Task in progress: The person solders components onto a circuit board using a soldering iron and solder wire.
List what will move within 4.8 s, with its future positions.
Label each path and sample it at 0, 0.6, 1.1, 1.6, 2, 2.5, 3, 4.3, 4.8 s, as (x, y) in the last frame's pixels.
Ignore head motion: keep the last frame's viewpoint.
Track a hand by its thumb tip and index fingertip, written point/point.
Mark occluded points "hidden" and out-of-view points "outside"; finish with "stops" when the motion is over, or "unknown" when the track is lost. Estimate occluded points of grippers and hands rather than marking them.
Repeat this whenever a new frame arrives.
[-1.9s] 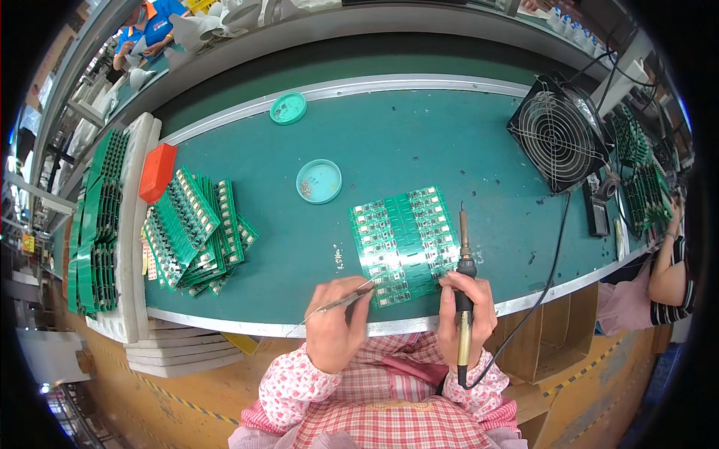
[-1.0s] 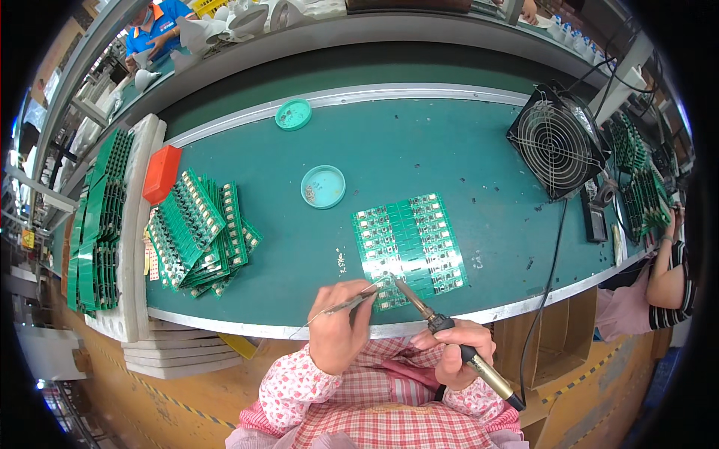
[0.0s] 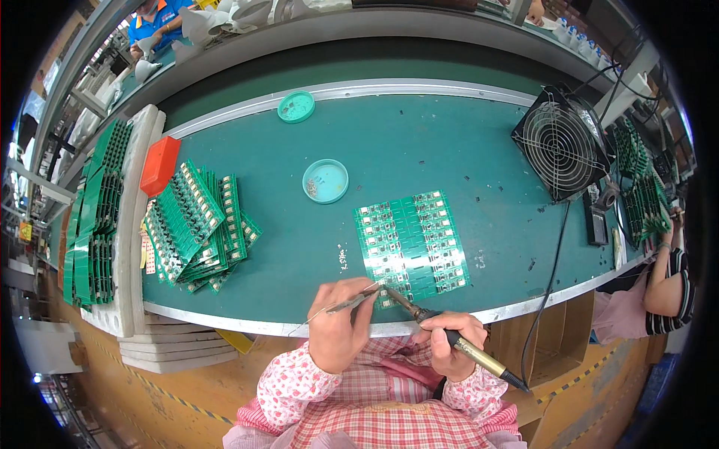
soldering iron: (452, 336) (461, 338) (459, 337) (447, 341) (468, 330) (446, 293) (452, 292) hidden (454, 294)
metal tweezers: (352, 300) (354, 299) (354, 299) (354, 301) (353, 299) (317, 291) (313, 286) (306, 281) (307, 281)
thin solder wire: (320, 311) (321, 310) (321, 309) (321, 312) (321, 310) (297, 297) (290, 296) (288, 289) (289, 289)
left hand: (369, 298)/(369, 285) (370, 297)/(370, 285) (370, 297)/(370, 284) (370, 299)/(371, 289) (371, 298)/(371, 286) (335, 289)/(333, 281) (329, 288)/(326, 278) (327, 281)/(322, 272) (326, 280)/(322, 273)
right hand: (428, 327)/(428, 323) (437, 333)/(436, 326) (436, 328)/(434, 324) (422, 336)/(420, 331) (448, 323)/(446, 317) (420, 301)/(435, 271) (424, 299)/(443, 269) unknown

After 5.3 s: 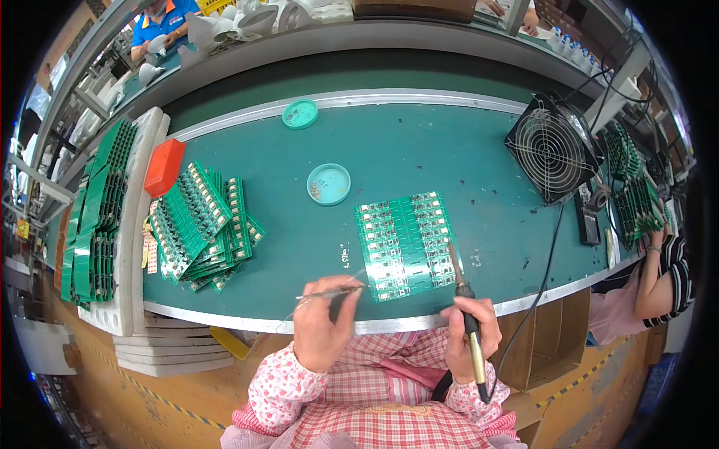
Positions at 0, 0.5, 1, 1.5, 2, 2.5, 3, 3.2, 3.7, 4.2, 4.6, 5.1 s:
soldering iron: (470, 319) (466, 331) (460, 337) (455, 340) (458, 343) (450, 340) (456, 340) (457, 339) (448, 340) (452, 339) (478, 347) (620, 274)
metal tweezers: (330, 293) (350, 301) (352, 302) (355, 301) (355, 305) (355, 304) (355, 304) (355, 303) (355, 303) (356, 301) (351, 304) (344, 295)
thin solder wire: (308, 299) (322, 310) (323, 310) (323, 310) (324, 312) (325, 312) (325, 312) (325, 312) (325, 311) (325, 309) (323, 312) (320, 301)
left hand: (350, 293)/(350, 284) (368, 300)/(369, 289) stops
right hand: (449, 309)/(459, 298) (449, 324)/(458, 312) (444, 335)/(452, 323) (440, 346)/(448, 332) (438, 334)/(443, 327) (426, 330)/(432, 326) (434, 332)/(439, 328) (439, 330)/(443, 324) (426, 331)/(432, 325) (431, 332)/(436, 326) (464, 336)/(465, 332) (617, 257)/(619, 250)

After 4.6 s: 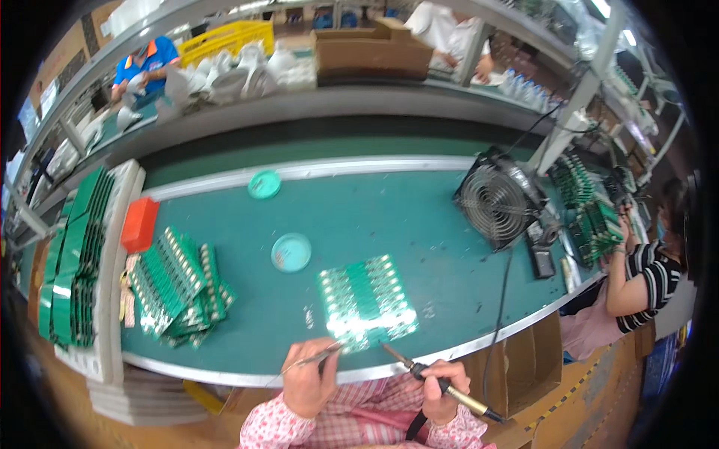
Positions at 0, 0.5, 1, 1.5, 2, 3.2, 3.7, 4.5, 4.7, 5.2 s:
soldering iron: (442, 384) (579, 295) (512, 333) (404, 350) (385, 346) (401, 378) (396, 372) (424, 348) (406, 307) (412, 324)
metal tweezers: (319, 356) (312, 348) (315, 353) (306, 351) (319, 367) (311, 358) (314, 358) (306, 358) (295, 345) (288, 331)
thin solder wire: (294, 364) (291, 354) (295, 359) (284, 359) (295, 367) (290, 359) (293, 360) (287, 359) (277, 352) (269, 338)
left hand: (335, 355)/(335, 346) (329, 350)/(329, 342) (332, 349)/(329, 339) (324, 352)/(321, 344) (324, 363)/(332, 350) (323, 355)/(317, 345) (325, 355)/(320, 345) (319, 355)/(312, 346) (310, 345)/(303, 336) (301, 332)/(298, 324)
right hand: (426, 376)/(428, 372) (573, 281)/(575, 274) (506, 322)/(507, 314) (383, 354)/(392, 335) (365, 359)/(362, 338) (382, 371)/(382, 365) (369, 360)/(381, 351) (399, 341)/(402, 327) (400, 315)/(400, 290) (397, 331)/(405, 303)

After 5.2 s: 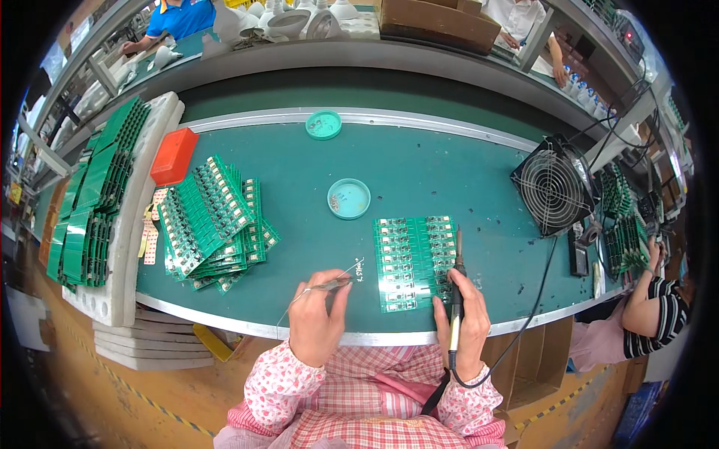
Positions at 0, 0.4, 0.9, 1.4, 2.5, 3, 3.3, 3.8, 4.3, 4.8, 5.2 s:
soldering iron: (457, 296) (460, 299) (459, 307) (454, 314) (468, 359) (464, 365) (461, 365) (444, 360) (435, 366) (450, 369) (476, 339)
metal tweezers: (329, 285) (328, 285) (327, 284) (355, 313) (363, 315) (366, 316) (364, 318) (365, 317) (367, 318) (369, 317) (359, 314)
thin solder wire: (307, 291) (304, 291) (305, 291) (328, 316) (336, 319) (337, 319) (335, 321) (335, 320) (337, 321) (339, 319) (333, 318)
left hand: (343, 288)/(342, 279) (342, 288)/(341, 280) (341, 287)/(341, 280) (370, 315)/(373, 308) stops
right hand: (440, 301)/(456, 273) (443, 301)/(459, 276) (444, 304)/(458, 282) (438, 313)/(453, 292) (459, 359)/(470, 348) (451, 366)/(463, 354) (449, 368)/(461, 354) (427, 354)/(438, 348) (418, 360)/(431, 353) (435, 365)/(447, 354) (458, 329)/(470, 317)

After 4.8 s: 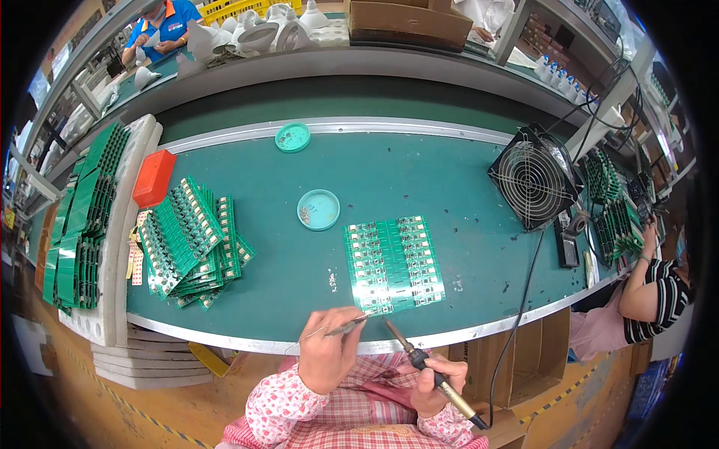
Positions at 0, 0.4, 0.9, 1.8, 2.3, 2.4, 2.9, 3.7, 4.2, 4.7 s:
green circuit board panel: (393, 266) (393, 266) (393, 265) (426, 278) (430, 266) (431, 259) (413, 318) (415, 316) (402, 311) (402, 311)
soldering iron: (434, 375) (458, 343) (457, 309) (515, 307) (472, 196) (465, 176) (406, 253) (451, 315) (442, 303) (445, 307)
metal tweezers: (346, 327) (336, 325) (332, 314) (302, 324) (302, 321) (298, 326) (334, 340) (297, 313) (293, 288) (297, 278)
thin solder wire: (317, 330) (311, 330) (315, 322) (308, 327) (309, 333) (309, 334) (311, 340) (273, 320) (273, 296) (277, 286)
left hand: (357, 324)/(358, 316) (353, 327)/(353, 319) (352, 323)/(355, 312) (335, 331)/(328, 317) (334, 331)/(328, 318) (330, 333)/(323, 321) (348, 342)/(346, 329) (315, 320)/(311, 309) (310, 293)/(306, 283) (314, 282)/(312, 273)
right hand: (418, 371)/(430, 360) (440, 333)/(451, 321) (433, 307)/(454, 287) (488, 302)/(516, 287) (443, 198)/(444, 177) (439, 189)/(442, 164) (378, 293)/(378, 259) (422, 329)/(437, 302) (416, 319)/(427, 292) (419, 321)/(431, 295)

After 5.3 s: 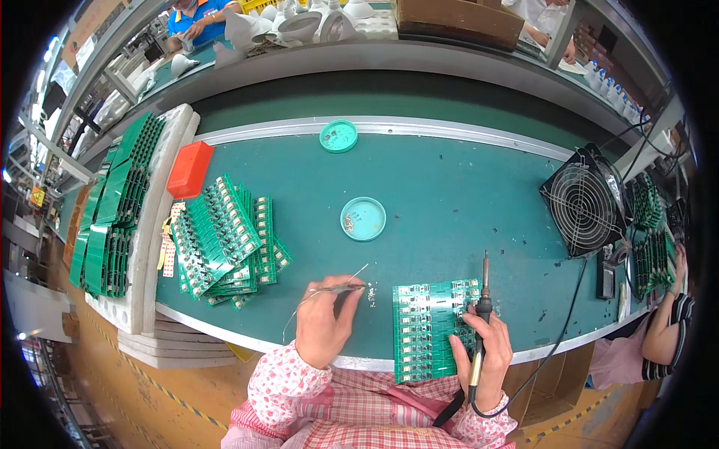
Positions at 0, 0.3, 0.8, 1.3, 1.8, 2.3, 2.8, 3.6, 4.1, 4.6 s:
soldering iron: (481, 329) (480, 329) (487, 332) (492, 345) (482, 357) (476, 352) (478, 355) (472, 351) (464, 356) (462, 356)
metal tweezers: (338, 288) (340, 286) (374, 304) (378, 306) (381, 308) stops
thin solder wire: (316, 293) (317, 291) (349, 306) (352, 309) (353, 311) stops
left hand: (353, 292)/(354, 286) (355, 292)/(356, 285) (392, 309)/(393, 304) (391, 308)/(392, 303) (392, 310)/(394, 301) stops
right hand: (454, 340)/(469, 318) (454, 341)/(469, 319) (461, 341)/(479, 317) (475, 341)/(483, 332) (465, 354)/(475, 343) (458, 351)/(467, 342) (459, 353)/(469, 342) (453, 344)/(459, 338) (441, 351)/(449, 342) (437, 352)/(447, 341)

